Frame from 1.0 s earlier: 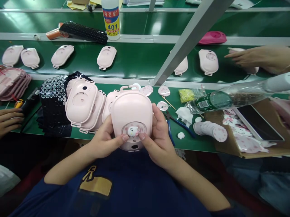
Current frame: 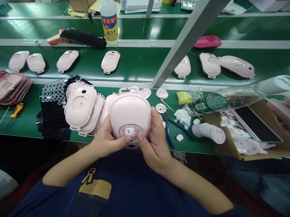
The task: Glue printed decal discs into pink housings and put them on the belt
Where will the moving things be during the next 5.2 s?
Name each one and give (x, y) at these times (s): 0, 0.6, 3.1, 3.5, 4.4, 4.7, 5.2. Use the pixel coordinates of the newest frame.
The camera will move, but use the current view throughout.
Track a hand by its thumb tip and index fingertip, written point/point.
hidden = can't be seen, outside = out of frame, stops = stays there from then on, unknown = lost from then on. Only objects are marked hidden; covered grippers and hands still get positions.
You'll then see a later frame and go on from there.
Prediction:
pink oval housing: (130, 119) (130, 119) (160, 131) (148, 129) (133, 115) (133, 111) (99, 64)
left hand: (133, 136)/(123, 113) (132, 135)/(123, 114) (152, 131)/(147, 113) (149, 139)/(143, 116) (137, 127)/(126, 116) (138, 123)/(129, 113) (100, 60)/(102, 57)
right hand: (138, 136)/(154, 108) (139, 139)/(153, 110) (168, 145)/(170, 120) (151, 134)/(148, 117) (131, 137)/(148, 109) (131, 135)/(146, 104) (156, 134)/(154, 125)

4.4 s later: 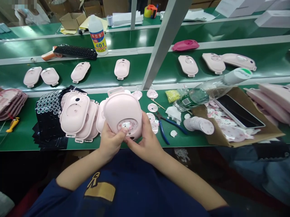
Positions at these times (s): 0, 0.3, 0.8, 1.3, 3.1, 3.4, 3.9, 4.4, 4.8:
pink oval housing: (123, 116) (123, 113) (90, 75) (106, 70) (110, 60) stops
stack of printed decal discs: hidden hidden (131, 102) (131, 102) (113, 83) (118, 85) (118, 83) (117, 79) (84, 74)
printed decal disc: hidden hidden hidden hidden (140, 49) (137, 60) (133, 56) stops
left hand: (127, 126)/(118, 118) (128, 122)/(120, 115) (90, 71)/(92, 68) (109, 64)/(105, 64) (113, 67)/(114, 71) (117, 67)/(119, 73) (118, 68)/(118, 73) (115, 63)/(115, 68) (82, 65)/(84, 65)
right hand: (125, 137)/(137, 109) (124, 135)/(135, 105) (150, 133)/(147, 124) (141, 106)/(139, 101) (142, 55)/(145, 55) (140, 64)/(142, 62) (147, 44)/(146, 48) unknown

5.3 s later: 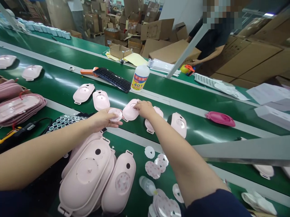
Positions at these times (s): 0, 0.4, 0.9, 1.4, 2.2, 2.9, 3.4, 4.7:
stack of printed decal discs: (115, 115) (111, 111) (77, 109) (81, 109) (86, 106) (72, 96) (74, 98) outside
printed decal disc: (134, 107) (138, 108) (143, 109) (149, 111) stops
printed decal disc: hidden (118, 108) (115, 96) (109, 99) hidden hidden hidden (142, 177)
printed decal disc: hidden hidden hidden hidden hidden (100, 95) (100, 98) (113, 177)
left hand: (118, 114)/(121, 112) (117, 111)/(117, 111) (81, 104)/(85, 104) (85, 105)/(88, 106) (90, 103)/(92, 105) (74, 93)/(78, 94) (75, 93)/(80, 94) outside
right hand: (134, 108)/(133, 107) (116, 111)/(114, 108) (112, 94)/(114, 93) (104, 102)/(106, 99) (91, 109)/(88, 109) (102, 100)/(96, 98) (98, 98)/(101, 95) outside

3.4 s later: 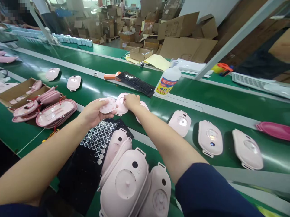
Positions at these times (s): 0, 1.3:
stack of printed decal discs: (108, 105) outside
printed decal disc: (123, 102) outside
right hand: (122, 103)/(125, 99) outside

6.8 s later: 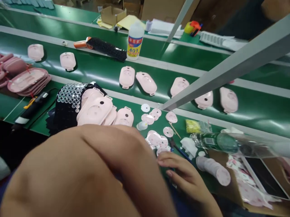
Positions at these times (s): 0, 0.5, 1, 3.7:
pink oval housing: (96, 112) (96, 112) (96, 112) (135, 141)
printed decal disc: hidden hidden (152, 137) (152, 184)
right hand: (167, 170)/(159, 164) (163, 172)/(156, 169) (161, 148)/(153, 142) (159, 182)/(151, 176)

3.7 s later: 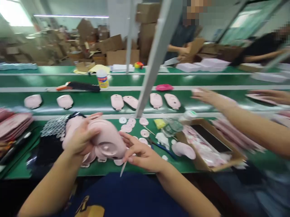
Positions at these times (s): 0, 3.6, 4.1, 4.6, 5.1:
pink oval housing: (105, 140) (108, 151) (104, 146) (106, 142) (88, 139)
printed decal disc: (123, 168) (130, 162) (107, 148) (109, 147) (85, 145)
left hand: (104, 124)/(103, 115) (100, 140)/(111, 139) (96, 152)/(101, 134) (104, 149)/(104, 132) (86, 143)/(82, 136)
right hand: (126, 162)/(123, 164) (134, 154)/(126, 163) (106, 174)/(103, 153) (107, 167)/(105, 152) (132, 144)/(132, 134)

